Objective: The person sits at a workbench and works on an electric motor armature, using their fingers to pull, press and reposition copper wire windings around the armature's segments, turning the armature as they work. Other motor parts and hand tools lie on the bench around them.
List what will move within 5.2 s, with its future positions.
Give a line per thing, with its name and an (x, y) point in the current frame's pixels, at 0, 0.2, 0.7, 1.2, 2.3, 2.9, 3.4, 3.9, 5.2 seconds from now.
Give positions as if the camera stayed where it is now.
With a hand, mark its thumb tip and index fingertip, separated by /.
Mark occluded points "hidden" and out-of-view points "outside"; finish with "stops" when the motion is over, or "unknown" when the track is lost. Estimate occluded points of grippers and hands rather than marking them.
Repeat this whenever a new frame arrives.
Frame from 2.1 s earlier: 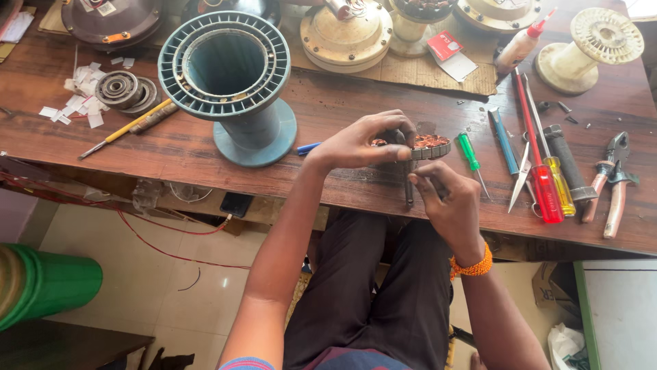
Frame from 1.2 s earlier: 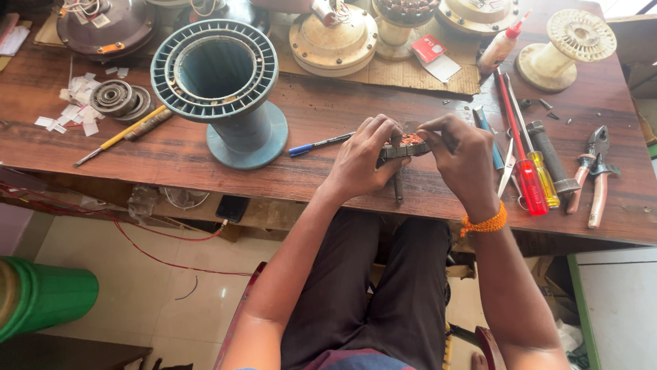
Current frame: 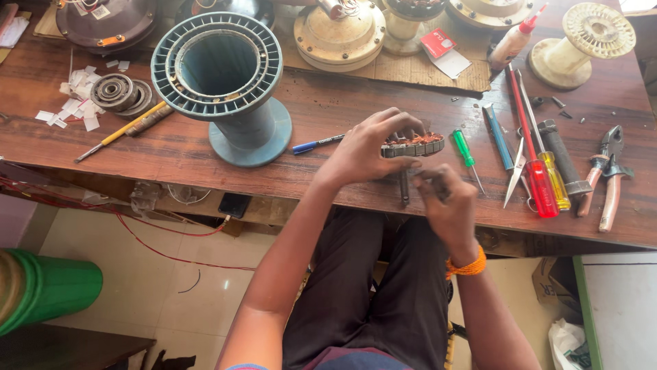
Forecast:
left hand: (416, 165)/(416, 131) (418, 159)/(413, 137) (416, 157)/(411, 135) (417, 159)/(416, 137) (417, 163)/(415, 140) (415, 144)/(403, 117) (399, 147)/(406, 143) (424, 166)/(425, 138) (408, 152)/(414, 145)
right hand: (416, 178)/(421, 177) (443, 168)/(447, 165) (433, 130)/(440, 129) (448, 162)/(451, 160) (439, 159)/(445, 155) (417, 125)/(422, 120) (415, 161)/(425, 157) (438, 171)/(440, 168) (413, 170)/(422, 164)

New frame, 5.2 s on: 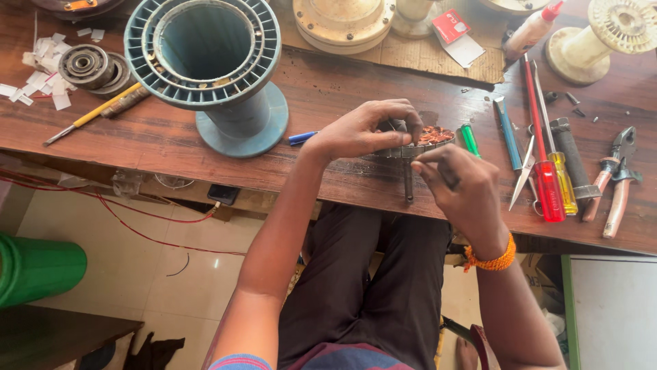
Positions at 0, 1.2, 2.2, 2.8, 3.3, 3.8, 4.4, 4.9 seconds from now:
left hand: (410, 145)/(417, 136) (425, 155)/(409, 129) (427, 158)/(412, 131) (428, 130)/(420, 117) (406, 138)/(416, 134) (428, 158)/(427, 135) (418, 162)/(423, 135) (424, 129)/(426, 122)
right hand: (415, 163)/(425, 158) (442, 146)/(448, 138) (449, 140)/(446, 133) (434, 118)/(447, 112) (419, 158)/(429, 153) (448, 164)/(455, 160) (431, 134)/(435, 126) (429, 119)/(446, 117)

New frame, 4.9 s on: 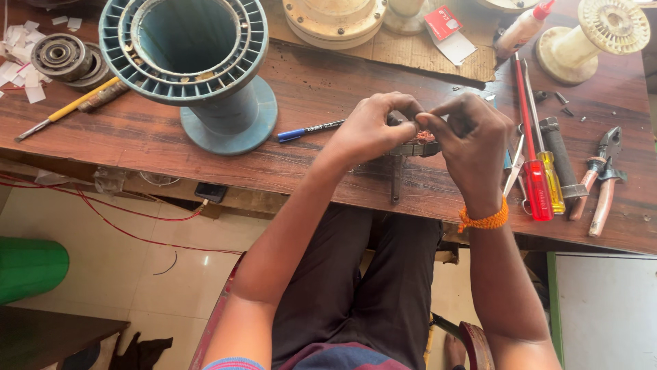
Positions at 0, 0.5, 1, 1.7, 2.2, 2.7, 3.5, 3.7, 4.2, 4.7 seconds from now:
left hand: (415, 127)/(417, 120) (399, 138)/(404, 128) (412, 157)/(399, 127) (427, 125)/(426, 108) (396, 136)/(401, 126) (413, 157)/(412, 133) (410, 158)/(411, 134) (421, 154)/(408, 134) (399, 135)/(405, 127) (399, 136)/(409, 128)
right hand: (421, 117)/(437, 115) (401, 169)/(406, 162) (445, 160)/(451, 155) (425, 114)/(437, 110) (407, 160)/(415, 158) (441, 165)/(445, 163) (438, 138)/(448, 137) (422, 116)/(432, 111) (418, 143)/(429, 141) (415, 153)/(421, 146)

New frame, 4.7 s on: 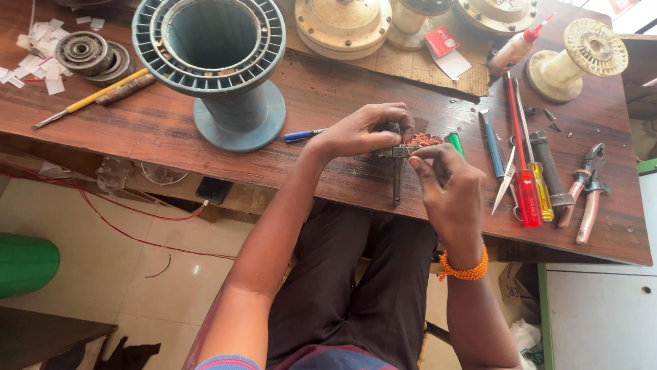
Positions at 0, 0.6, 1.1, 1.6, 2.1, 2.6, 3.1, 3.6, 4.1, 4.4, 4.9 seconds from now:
copper-wound motor armature with shaft: (401, 147) (404, 148) (402, 149) (402, 147) (403, 146) (397, 145) (392, 144) (388, 143) (387, 145) (393, 148) (393, 150)
left hand: (399, 144)/(408, 138) (414, 165)/(410, 141) (413, 164)/(406, 142) (414, 162)/(408, 137) (410, 132)/(410, 125) (383, 143)/(394, 141) (442, 91)/(584, 16) (392, 158)/(398, 126) (381, 160)/(391, 133) (391, 162)/(394, 138) (394, 164)/(396, 140)
right hand: (414, 160)/(419, 154) (450, 166)/(452, 166) (435, 144)/(443, 144) (418, 123)/(424, 119) (418, 119)/(429, 116) (390, 176)/(395, 175) (388, 184)/(390, 177) (389, 173)/(386, 167) (391, 171)/(395, 164) (410, 167)/(416, 165) (417, 147)/(419, 139)

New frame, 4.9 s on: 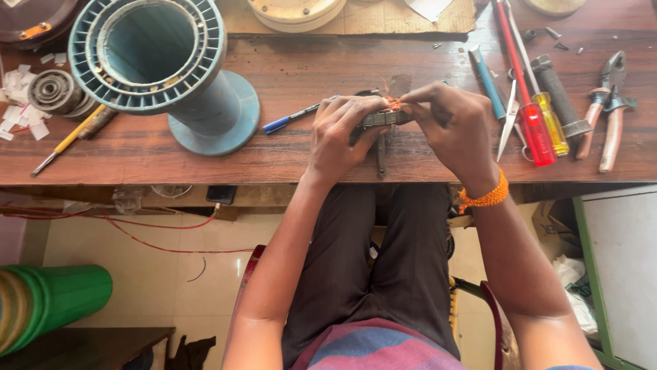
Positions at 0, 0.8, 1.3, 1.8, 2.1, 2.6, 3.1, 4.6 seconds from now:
left hand: (387, 130)/(383, 104) (368, 107)/(379, 104) (386, 139)/(384, 97) (396, 124)/(379, 99) (394, 123)/(378, 97) (395, 123)/(380, 99) (397, 86)/(400, 74) (406, 124)/(382, 103)
right hand: (408, 105)/(407, 97) (384, 108)/(393, 102) (383, 142)/(391, 140) (415, 112)/(423, 109) (406, 100)/(410, 92) (410, 94)/(412, 87) (400, 77)/(411, 72) (403, 89)/(411, 84)

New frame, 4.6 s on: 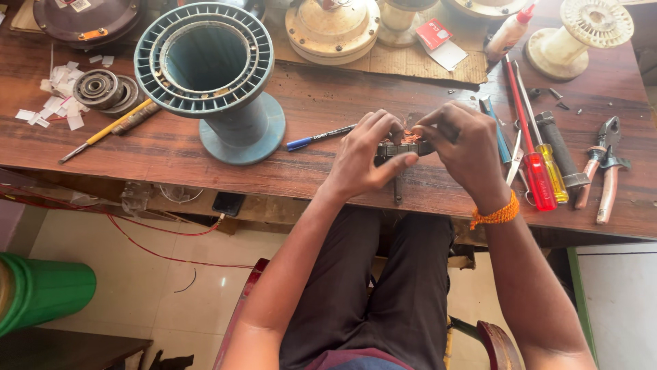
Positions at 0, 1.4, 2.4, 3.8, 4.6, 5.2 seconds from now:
copper-wound motor armature with shaft: (400, 146) (392, 152) (395, 150) (394, 145) (386, 141) (387, 139)
left hand: (418, 158)/(397, 136) (390, 162)/(396, 139) (393, 165)/(397, 139) (386, 161)/(395, 135) (390, 168)/(384, 127) (390, 166)/(384, 127)
right hand: (417, 126)/(426, 123) (407, 164)/(407, 153) (417, 167)/(411, 176) (410, 166)/(408, 151) (397, 166)/(392, 146) (395, 169)/(392, 151)

